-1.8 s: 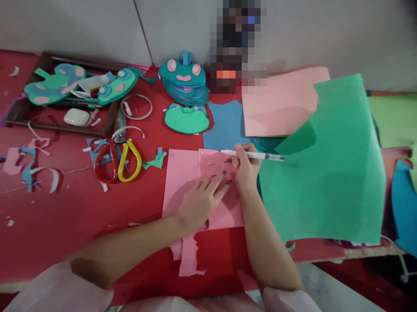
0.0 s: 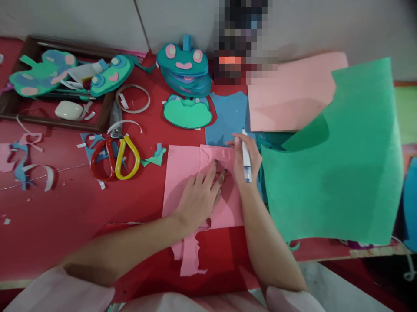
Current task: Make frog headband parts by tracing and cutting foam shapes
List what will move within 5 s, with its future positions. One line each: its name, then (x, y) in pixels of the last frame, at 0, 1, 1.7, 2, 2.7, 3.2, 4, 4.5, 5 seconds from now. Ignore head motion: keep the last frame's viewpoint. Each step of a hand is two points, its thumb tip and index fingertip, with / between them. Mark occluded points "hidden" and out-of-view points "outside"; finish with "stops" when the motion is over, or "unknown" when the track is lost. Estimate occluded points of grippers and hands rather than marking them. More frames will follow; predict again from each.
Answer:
white pen: (246, 158) (237, 156) (243, 157) (243, 158) (258, 163) (254, 158) (256, 156) (255, 156) (247, 159)
left hand: (217, 189)/(222, 173) (218, 186)/(221, 166) (216, 186)/(221, 163) (218, 185)/(220, 164) (218, 186)/(227, 168) (220, 184)/(219, 163) (220, 186)/(226, 170) (220, 185)/(223, 167) (209, 198)/(225, 171)
right hand: (236, 140)/(231, 137) (227, 144)/(230, 140) (233, 141)/(225, 136) (233, 144)/(231, 140) (245, 140)/(236, 135) (239, 137)/(228, 144) (237, 137)/(233, 143) (233, 138)/(233, 148) (235, 148)/(235, 143)

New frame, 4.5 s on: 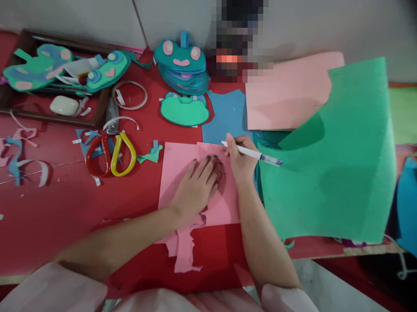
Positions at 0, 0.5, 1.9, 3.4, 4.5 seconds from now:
white pen: (251, 153) (243, 157) (255, 157) (238, 156) (235, 155)
left hand: (216, 182)/(220, 165) (205, 196)/(222, 169) (214, 182)/(220, 165) (214, 182)/(217, 167) (212, 181)/(209, 159)
right hand: (229, 136)/(229, 145) (231, 146)/(231, 141) (239, 137)/(227, 145) (218, 142)/(222, 155) (214, 143)/(218, 156)

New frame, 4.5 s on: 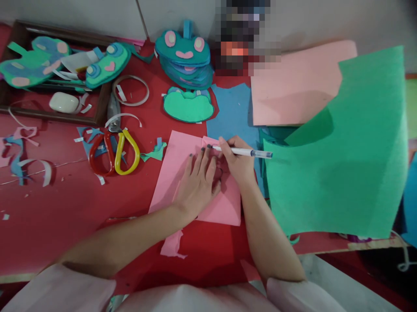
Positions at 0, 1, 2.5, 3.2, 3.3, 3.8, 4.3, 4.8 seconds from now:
white pen: (242, 152) (247, 150) (260, 147) (256, 150) stops
right hand: (221, 140)/(224, 153) (225, 138)/(228, 153) (243, 139)/(242, 151) (240, 135)/(240, 152) stops

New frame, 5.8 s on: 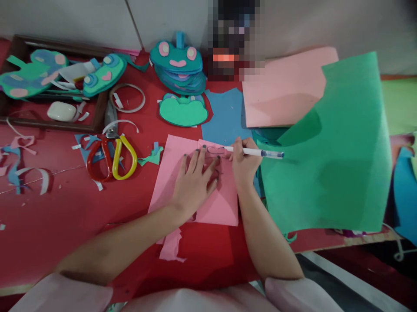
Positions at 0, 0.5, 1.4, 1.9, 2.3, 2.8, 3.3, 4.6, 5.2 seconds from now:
white pen: (253, 152) (253, 152) (253, 152) (253, 151) (249, 152) (244, 151) (246, 151) stops
right hand: (238, 138)/(236, 153) (239, 139)/(238, 154) (238, 142)/(237, 154) (240, 141)/(238, 153) (234, 137)/(233, 152) (226, 138)/(229, 153) (229, 139)/(231, 153) stops

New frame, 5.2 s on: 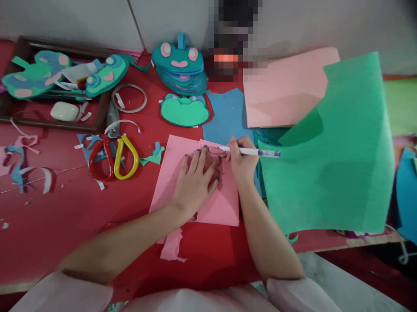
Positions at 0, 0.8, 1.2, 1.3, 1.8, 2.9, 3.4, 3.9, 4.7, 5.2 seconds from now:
white pen: (250, 151) (247, 151) (249, 151) (248, 151) (250, 151) (252, 151) (259, 151) (249, 150) (255, 152) (257, 153)
right hand: (233, 137)/(234, 152) (231, 139)/(232, 153) (232, 139)/(233, 153) (230, 139)/(232, 153) (232, 139)/(234, 153) (236, 138)/(236, 152) (242, 138)/(240, 150) (233, 139)/(234, 153) (240, 139)/(240, 153) (242, 140)/(242, 154)

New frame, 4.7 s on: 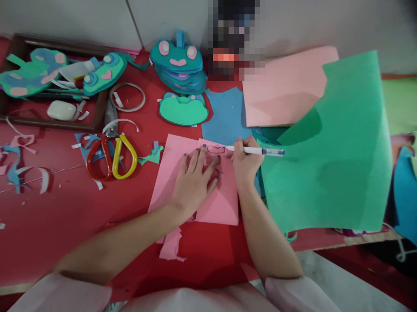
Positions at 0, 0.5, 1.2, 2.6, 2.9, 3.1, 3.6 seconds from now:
white pen: (254, 151) (256, 152) (254, 152) (262, 151) (255, 151) (242, 144) (241, 132)
right hand: (239, 138)/(239, 152) (241, 140)/(241, 153) (240, 141)/(241, 154) (248, 135)/(242, 148) (252, 134)/(249, 130) (241, 140)/(242, 124) (243, 130)/(239, 123)

